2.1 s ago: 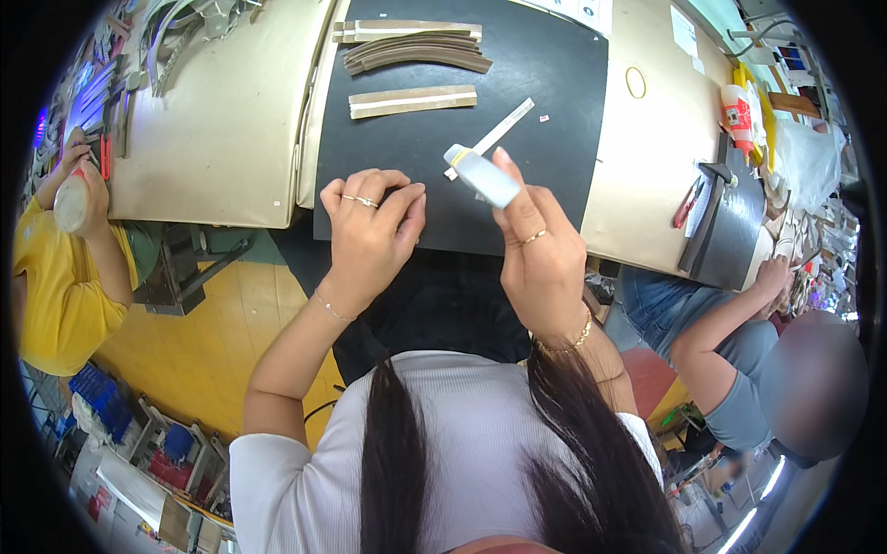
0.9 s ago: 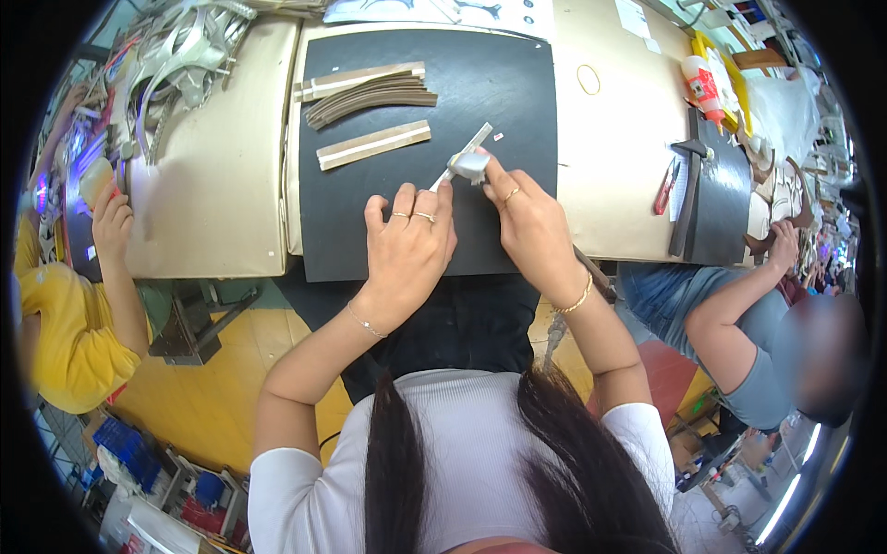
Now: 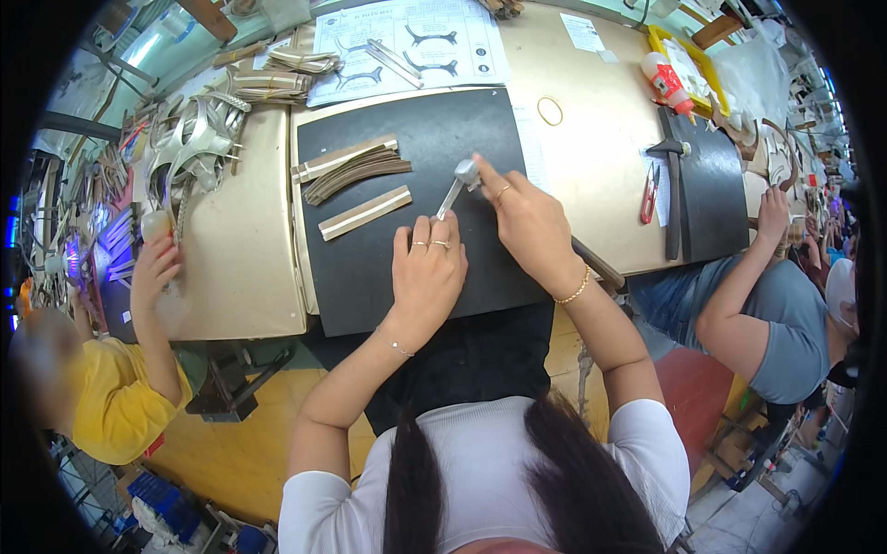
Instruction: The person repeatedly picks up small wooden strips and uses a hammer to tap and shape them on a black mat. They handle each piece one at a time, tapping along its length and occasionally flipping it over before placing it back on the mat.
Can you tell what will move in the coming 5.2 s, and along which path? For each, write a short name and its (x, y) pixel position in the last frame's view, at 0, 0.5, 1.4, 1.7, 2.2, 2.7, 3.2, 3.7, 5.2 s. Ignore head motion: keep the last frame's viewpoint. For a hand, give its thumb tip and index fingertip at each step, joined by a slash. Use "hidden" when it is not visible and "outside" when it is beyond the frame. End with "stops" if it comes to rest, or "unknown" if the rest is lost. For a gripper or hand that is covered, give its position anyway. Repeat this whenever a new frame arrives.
hammer with metal head and wooden handle: (468, 173) (466, 168) (463, 153) (463, 153) (463, 153) (467, 151) (474, 166) (465, 226) (455, 220)
narrow folded beige strip: (453, 193) (456, 187) (456, 249) (455, 246) (445, 86) (400, 72) stops
tan strip with white center tape: (364, 212) (364, 212) (364, 212) (364, 212) (364, 212) (378, 206) (399, 231) (434, 240) (439, 235)
left hand: (456, 246)/(451, 212) (450, 223)/(447, 207) (435, 291)/(438, 282) (424, 297)/(425, 277) (403, 276)/(396, 250) (386, 214)/(381, 196) (407, 232)/(400, 214) (429, 245)/(437, 225) (433, 251)/(441, 230)
right hand: (485, 193)/(475, 155) (486, 183)/(476, 153) (465, 200)/(468, 204) (479, 183)/(479, 193) (457, 93)/(467, 77) (489, 174)/(500, 143) (489, 193)/(493, 172) (477, 242)/(470, 212) (470, 236)/(462, 198)

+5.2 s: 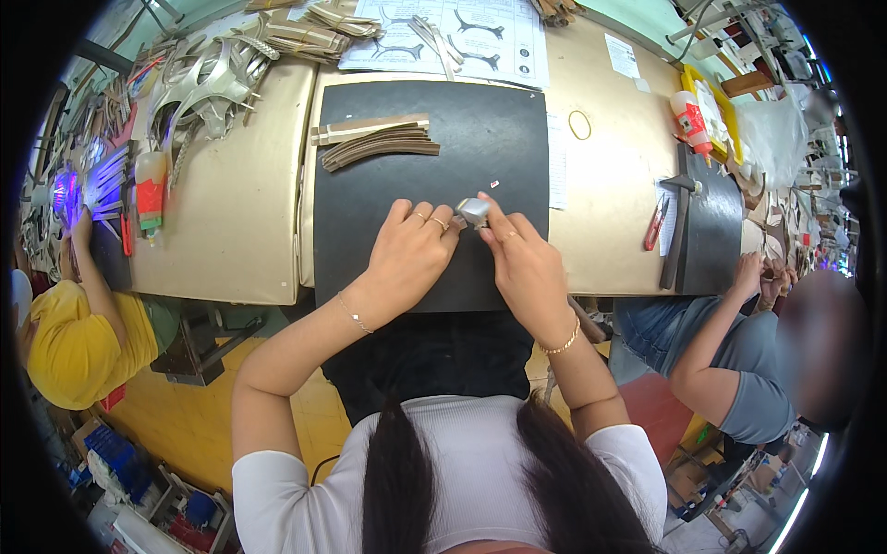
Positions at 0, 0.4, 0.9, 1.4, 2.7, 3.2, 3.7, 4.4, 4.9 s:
left hand: (442, 240)/(454, 221) (447, 243)/(454, 223) (452, 231)/(449, 222) (452, 226)/(448, 223) (453, 226)/(446, 227) (453, 227)/(446, 227) (451, 230)/(445, 229) stops
right hand: (486, 232)/(485, 192) (482, 231)/(481, 197) (482, 234)/(482, 197) (488, 251)/(488, 211) (487, 249)/(486, 209) (484, 246)/(484, 208) (489, 243)/(492, 201) (479, 238)/(479, 202) (484, 241)/(487, 198)

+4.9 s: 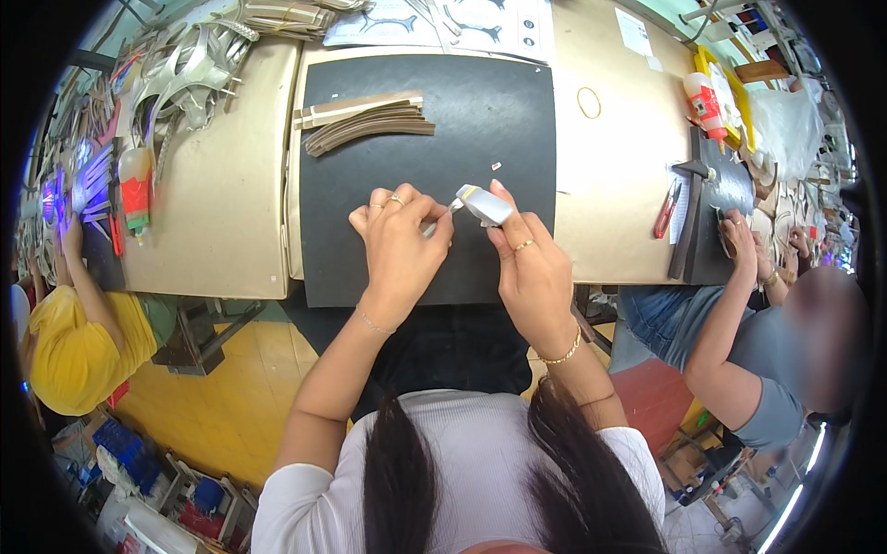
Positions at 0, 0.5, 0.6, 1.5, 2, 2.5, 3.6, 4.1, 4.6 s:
hammer with metal head and wooden handle: (484, 205) (464, 208) (463, 207) (483, 184) (463, 193) (466, 190) (474, 190) (439, 188) (459, 192)
tan strip with white center tape: (439, 220) (437, 223) (434, 227) (445, 206) (441, 214) (433, 216) (441, 209) (415, 204) (437, 216)
left hand: (445, 217)/(438, 219) (445, 224)/(437, 218) (441, 227)/(434, 218) (448, 206)/(440, 210) (446, 206)/(440, 211) (444, 221)/(431, 211) (441, 213)/(434, 216) (423, 208)/(415, 201) (435, 212)/(429, 193)
right hand: (484, 229)/(488, 182) (473, 229)/(471, 188) (472, 229)/(471, 188) (489, 213)/(491, 165) (476, 217)/(474, 170) (472, 214)/(472, 173) (477, 219)/(476, 171) (460, 226)/(457, 180) (468, 218)/(468, 180)

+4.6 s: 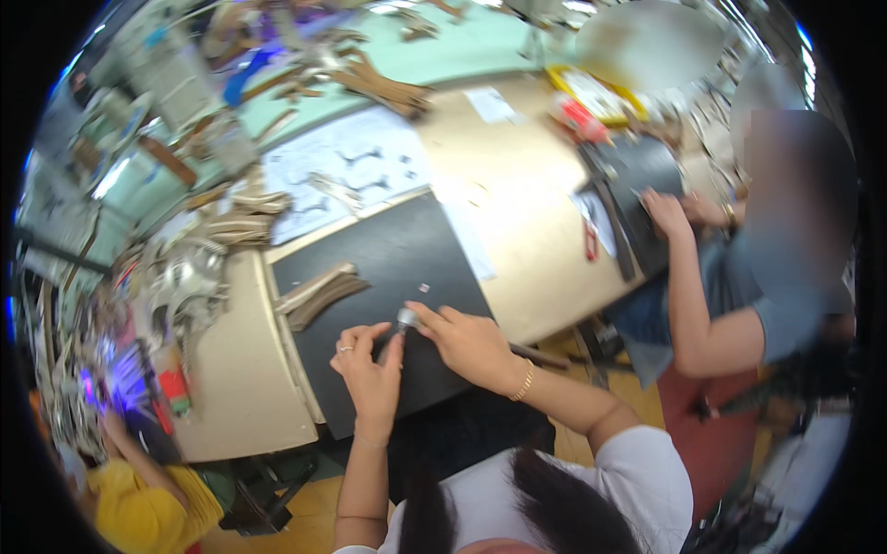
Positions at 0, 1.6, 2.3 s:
left hand: (397, 339)/(387, 328) (394, 507)/(426, 481) (344, 483)/(381, 451)

